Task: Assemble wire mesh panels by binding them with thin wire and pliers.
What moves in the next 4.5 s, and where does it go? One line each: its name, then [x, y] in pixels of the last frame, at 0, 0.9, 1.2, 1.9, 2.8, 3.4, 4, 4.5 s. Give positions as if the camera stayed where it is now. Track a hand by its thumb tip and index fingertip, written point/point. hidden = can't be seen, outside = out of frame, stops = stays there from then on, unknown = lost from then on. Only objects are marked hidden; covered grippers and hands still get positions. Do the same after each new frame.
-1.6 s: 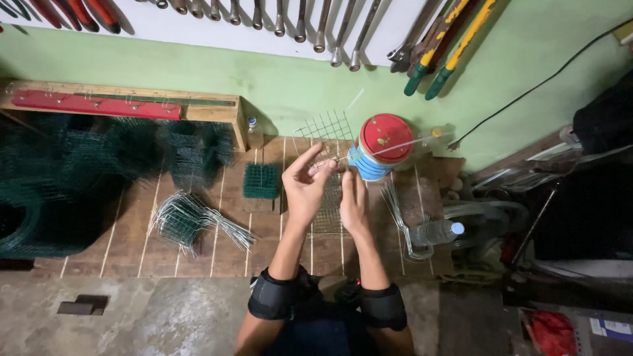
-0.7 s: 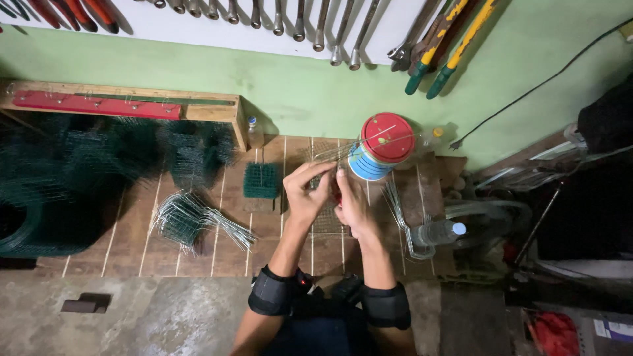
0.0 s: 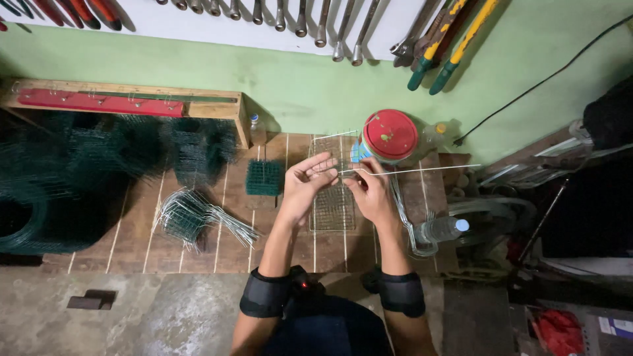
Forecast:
small green wire mesh panel: [339, 154] [342, 162] [342, 162] [314, 158] [260, 150] [251, 163] [236, 148] [236, 149]
bent silver wire rod: [356, 172] [357, 178] [356, 177] [335, 169] [268, 172] [249, 186] [238, 168] [239, 165]
red-handled pliers: hidden hidden hidden hidden hidden hidden [269, 191] [276, 178]
left hand: [331, 173]/[329, 154] [336, 180]/[337, 163] [335, 177]/[335, 160] [321, 177]/[316, 165] [245, 170]/[249, 150] [231, 183]/[242, 166] [229, 172]/[222, 152] [223, 173]/[204, 142]
right hand: [344, 179]/[351, 166] [348, 184]/[354, 170] [344, 182]/[352, 171] [332, 178]/[329, 182] [264, 176]/[276, 163] [251, 190]/[263, 170] [256, 187]/[262, 174] [261, 166]/[258, 171]

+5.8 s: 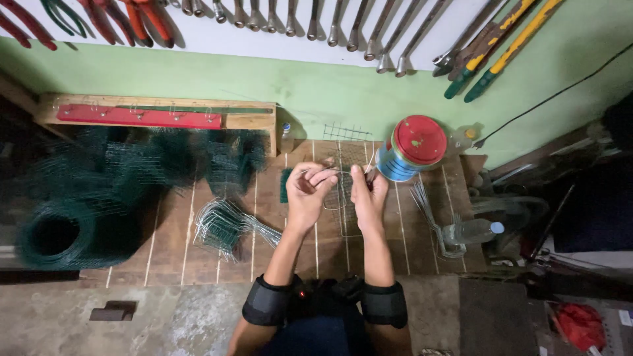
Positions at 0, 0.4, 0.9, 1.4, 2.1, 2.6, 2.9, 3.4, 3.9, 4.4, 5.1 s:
small green wire mesh panel: [344, 150] [358, 148] [372, 142] [377, 152] [380, 139] [396, 147] [396, 147] [399, 158] [412, 152] [423, 162] [407, 159]
bent silver wire rod: [342, 171] [359, 166] [375, 162] [396, 146] [400, 123] [414, 128] [414, 128] [412, 148] [429, 133] [444, 144] [426, 146]
red-handled pliers: [370, 178] [385, 173] [399, 169] [402, 173] hidden hidden hidden [403, 190] hidden hidden hidden
left hand: [333, 181]/[321, 169] [351, 175]/[335, 170] [358, 167]/[350, 164] [371, 172]/[372, 161] [386, 163]/[381, 147] [400, 169]/[397, 152] [401, 170]/[398, 154] [406, 174]/[413, 159] [403, 177]/[402, 158] [416, 184]/[418, 166] [416, 183]/[415, 169]
right hand: [356, 167]/[361, 184] [370, 162]/[372, 174] [384, 159]/[386, 170] [388, 166]/[394, 176] [391, 179]/[390, 169] [404, 177]/[393, 175] [404, 175]/[391, 175] [409, 173]/[399, 190] [418, 180]/[420, 167] [427, 187]/[429, 172] [412, 182]/[403, 180]

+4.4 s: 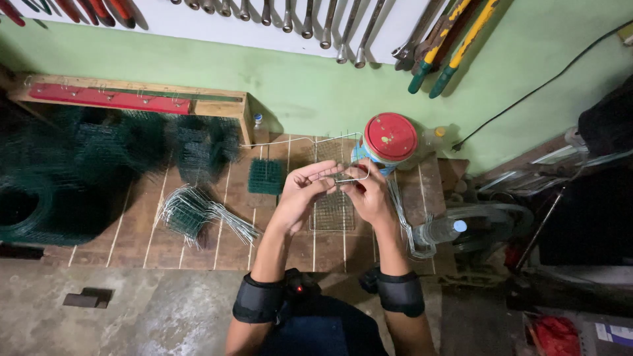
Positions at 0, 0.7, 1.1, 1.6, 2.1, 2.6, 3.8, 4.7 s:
small green wire mesh panel: [336, 158] [328, 155] [334, 160] [344, 157] [343, 155] [338, 160] [252, 154] [249, 155]
bent silver wire rod: [358, 139] [348, 142] [350, 155] [369, 140] [365, 135] [363, 145] [277, 143] [274, 146]
red-handled pliers: hidden hidden [338, 199] [356, 193] [376, 186] [383, 185] [288, 173] [275, 176]
left hand: [328, 181]/[334, 162] [329, 180]/[329, 166] [329, 179]/[338, 163] [338, 179]/[344, 160] [336, 182]/[338, 158] [328, 185]/[320, 159] [227, 182]/[229, 156] [227, 183]/[226, 155]
right hand: [338, 185]/[345, 170] [337, 180]/[332, 178] [341, 181]/[335, 189] [347, 186]/[357, 172] [351, 187]/[363, 171] [363, 185]/[367, 178] [268, 165]/[274, 175] [256, 167]/[263, 175]

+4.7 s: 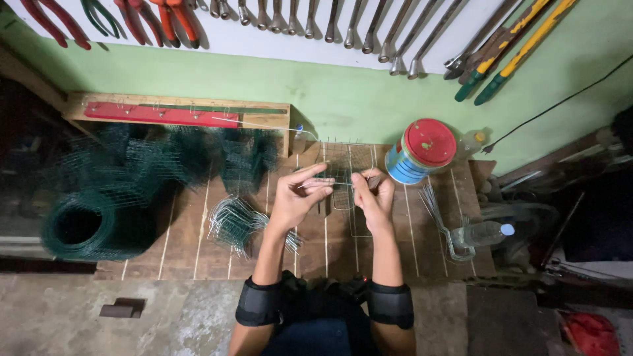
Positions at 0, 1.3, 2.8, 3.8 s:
red-handled pliers: [374, 184] [373, 186] [361, 185] [360, 186]
left hand: [328, 191]/[325, 165] [319, 186]/[321, 166] [330, 186]/[328, 171] [324, 181]/[327, 182]

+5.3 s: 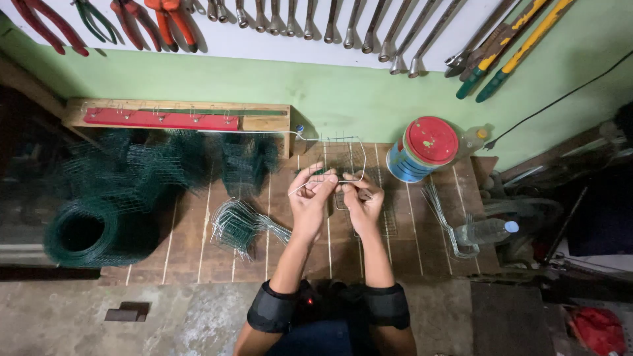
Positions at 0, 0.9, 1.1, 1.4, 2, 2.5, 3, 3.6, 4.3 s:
small green wire mesh panel: [338, 160] [336, 163] [337, 159] [344, 170] [364, 179] [372, 165] [380, 161] [390, 157] [404, 146]
bent silver wire rod: [363, 153] [361, 159] [360, 155] [355, 180] [353, 203] [365, 180] [374, 176] [385, 172] [399, 163]
red-handled pliers: [362, 192] [359, 189] [358, 190] [373, 189] [399, 188] [405, 189] [412, 187] [423, 183] [440, 174]
left hand: [331, 179]/[323, 164] [334, 180]/[329, 171] [330, 177]/[324, 167] [328, 177]/[329, 173] [346, 175]/[338, 150] [356, 154]/[341, 135] [368, 145]/[349, 122] [377, 141]/[361, 121] [393, 131]/[381, 111]
right hand: [345, 185]/[345, 179] [347, 179]/[345, 179] [344, 181]/[341, 178] [368, 174]/[359, 167] [388, 175]/[382, 165] [390, 177]/[385, 187] [400, 175]/[394, 185] [411, 171]/[406, 181] [427, 164]/[420, 172]

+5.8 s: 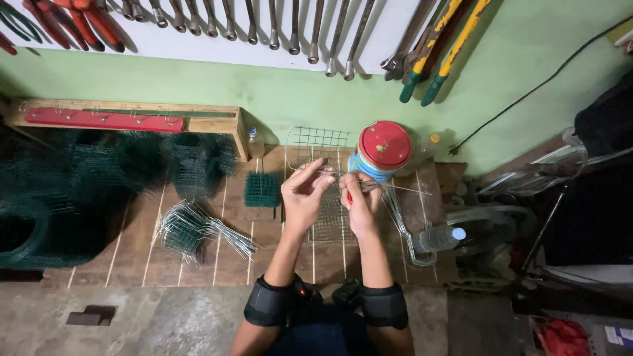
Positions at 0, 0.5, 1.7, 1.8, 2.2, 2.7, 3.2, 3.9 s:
small green wire mesh panel: [320, 151] [314, 155] [320, 157] [319, 159] [320, 157] [330, 154] [336, 154] [336, 155]
bent silver wire rod: [295, 164] [290, 169] [294, 170] [294, 171] [295, 171] [302, 167] [309, 168] [310, 170]
red-handled pliers: [360, 190] [358, 192] [365, 191] [364, 191] [365, 191] [375, 192] [381, 191] [382, 192]
right hand: [349, 175]/[346, 183] [342, 178]/[341, 186] [351, 178]/[346, 186] [349, 178]/[343, 187] [351, 179]/[348, 186] [360, 178]/[356, 182] [369, 176]/[368, 186] [369, 177]/[369, 192]

